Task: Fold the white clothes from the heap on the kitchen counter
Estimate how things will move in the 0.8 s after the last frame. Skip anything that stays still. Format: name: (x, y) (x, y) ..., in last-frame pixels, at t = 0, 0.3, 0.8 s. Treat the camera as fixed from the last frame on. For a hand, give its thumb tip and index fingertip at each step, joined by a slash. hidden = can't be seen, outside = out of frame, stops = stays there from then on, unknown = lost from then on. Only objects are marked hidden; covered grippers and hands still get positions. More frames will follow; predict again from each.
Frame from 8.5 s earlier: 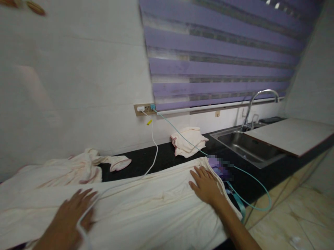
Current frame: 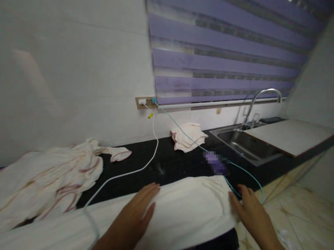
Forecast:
white trousers with elastic waistband: (151, 214) (144, 214) (145, 212)
left hand: (162, 204)/(170, 189) (193, 205)/(191, 186) (192, 206)/(191, 186)
right hand: (232, 192)/(235, 187) (229, 196)/(233, 191) (226, 204)/(229, 207)

